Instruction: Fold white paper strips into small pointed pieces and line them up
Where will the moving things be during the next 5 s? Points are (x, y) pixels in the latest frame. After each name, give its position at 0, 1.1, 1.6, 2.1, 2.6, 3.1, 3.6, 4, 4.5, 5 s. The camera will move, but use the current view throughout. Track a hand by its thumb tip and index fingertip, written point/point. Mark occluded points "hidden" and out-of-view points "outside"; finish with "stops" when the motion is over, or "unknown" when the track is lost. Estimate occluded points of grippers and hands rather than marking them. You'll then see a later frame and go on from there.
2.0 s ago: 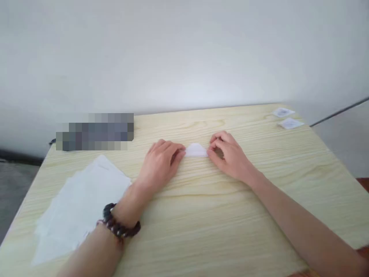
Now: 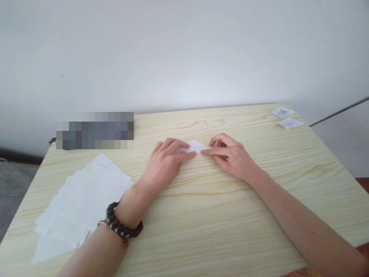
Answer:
folded white paper piece: (196, 146) (195, 148) (196, 154) (197, 154) (202, 156) (199, 165) (192, 160) (199, 170) stops
left hand: (181, 156)/(196, 156) (188, 154)/(191, 151) (191, 155)/(191, 155) (186, 153)/(188, 154) (180, 151)/(187, 152) (190, 159)/(185, 168) (181, 153)/(180, 166) (193, 168)/(193, 173) (197, 166)/(201, 166) (198, 166)/(200, 170)
right hand: (213, 153)/(203, 156) (206, 154)/(198, 151) (202, 156)/(198, 156) (209, 153)/(206, 155) (212, 151)/(212, 156) (209, 159)/(209, 164) (220, 151)/(213, 156) (206, 164)/(206, 166) (208, 166)/(207, 169) (206, 168)/(205, 173)

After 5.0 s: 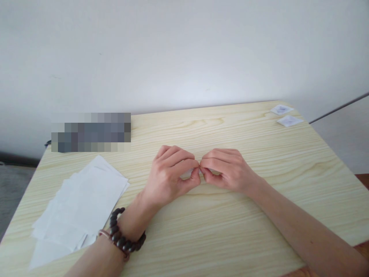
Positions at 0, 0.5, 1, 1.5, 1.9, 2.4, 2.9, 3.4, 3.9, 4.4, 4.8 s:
folded white paper piece: (199, 171) (201, 167) (203, 171) (194, 167) (191, 166) (191, 159) (189, 162) (195, 160) (197, 162) (183, 163) (181, 166)
left hand: (196, 166)/(198, 171) (184, 160)/(187, 163) (187, 161)/(192, 159) (186, 161)/(186, 168) (185, 160)/(185, 166) (199, 177)/(194, 156) (190, 166)/(195, 158) (188, 159)/(191, 161) (196, 167)/(197, 162) (193, 161)/(195, 160) (194, 163)/(196, 163)
right hand: (204, 169)/(203, 174) (212, 165)/(212, 171) (211, 167)/(214, 172) (217, 164)/(220, 169) (210, 166)/(206, 156) (208, 159)/(205, 157) (207, 160)/(204, 160) (207, 164)/(204, 163) (209, 159)/(205, 156) (206, 161)/(203, 161) (203, 161)/(202, 161)

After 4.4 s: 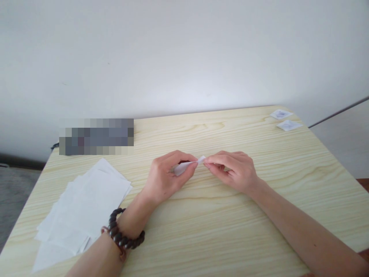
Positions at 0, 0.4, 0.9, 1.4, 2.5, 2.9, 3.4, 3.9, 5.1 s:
folded white paper piece: (186, 166) (184, 169) (186, 172) (201, 160) (202, 163) (188, 164) (201, 147) (196, 157) (196, 165)
left hand: (195, 164)/(197, 163) (196, 166)/(198, 167) (196, 166)/(199, 168) (194, 165)/(198, 165) (198, 166)/(200, 165) (197, 166)/(195, 156) (190, 156)/(184, 155) (195, 165)/(192, 164) (198, 173)/(198, 163)
right hand: (207, 165)/(205, 164) (205, 165)/(204, 164) (204, 165)/(203, 166) (205, 165)/(206, 161) (206, 166)/(202, 166) (210, 164)/(208, 164) (220, 150)/(221, 149) (214, 157)/(214, 157) (212, 160)/(212, 158)

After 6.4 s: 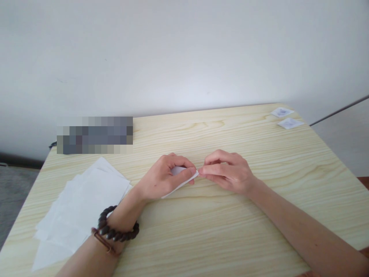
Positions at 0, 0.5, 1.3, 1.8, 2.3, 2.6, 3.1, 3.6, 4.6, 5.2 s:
folded white paper piece: (180, 173) (183, 173) (185, 174) (191, 169) (199, 155) (204, 157) (205, 157) stops
left hand: (198, 170)/(194, 183) (198, 171)/(197, 176) (196, 170)/(196, 175) (200, 172)/(197, 174) (197, 166)/(197, 161) (194, 162)/(194, 158) (192, 158)/(185, 158) (191, 158)/(190, 157) stops
right hand: (204, 175)/(200, 176) (203, 175)/(205, 178) (209, 172)/(213, 178) (209, 170)/(214, 176) (218, 154)/(220, 166) (210, 162)/(207, 157) (211, 162)/(210, 161) (211, 162)/(206, 160) stops

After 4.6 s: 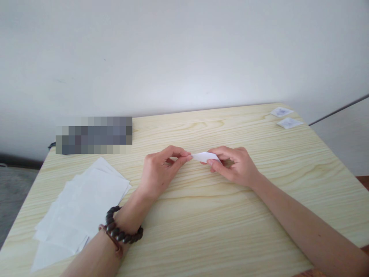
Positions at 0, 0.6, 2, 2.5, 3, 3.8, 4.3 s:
left hand: (191, 156)/(188, 157) (191, 157)/(189, 157) (197, 163)/(198, 164) (196, 164)/(195, 158) (193, 161)/(193, 160) (192, 160)/(190, 161) (192, 163)/(194, 164)

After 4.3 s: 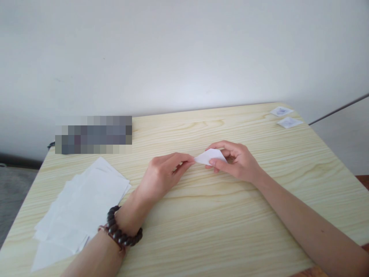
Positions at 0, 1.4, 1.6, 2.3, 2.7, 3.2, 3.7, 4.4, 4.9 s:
folded white paper piece: (211, 157) (215, 161) (216, 161) (216, 162) (215, 162) (215, 161) (207, 149) (203, 146) (200, 157)
left hand: (192, 163)/(194, 163) (198, 169)/(198, 175) (199, 169)/(199, 175) (198, 170)/(200, 175) (192, 169)/(197, 174) (194, 164)/(196, 171) (192, 156)/(191, 162) (190, 155)/(189, 161) (194, 166)/(184, 184)
right hand: (211, 164)/(206, 152) (205, 168)/(207, 160) (203, 169)/(206, 161) (203, 169)/(207, 166) (201, 167)/(205, 164) (205, 164)/(204, 161) (209, 158)/(206, 148) (216, 145)/(210, 157) (211, 157)/(211, 172)

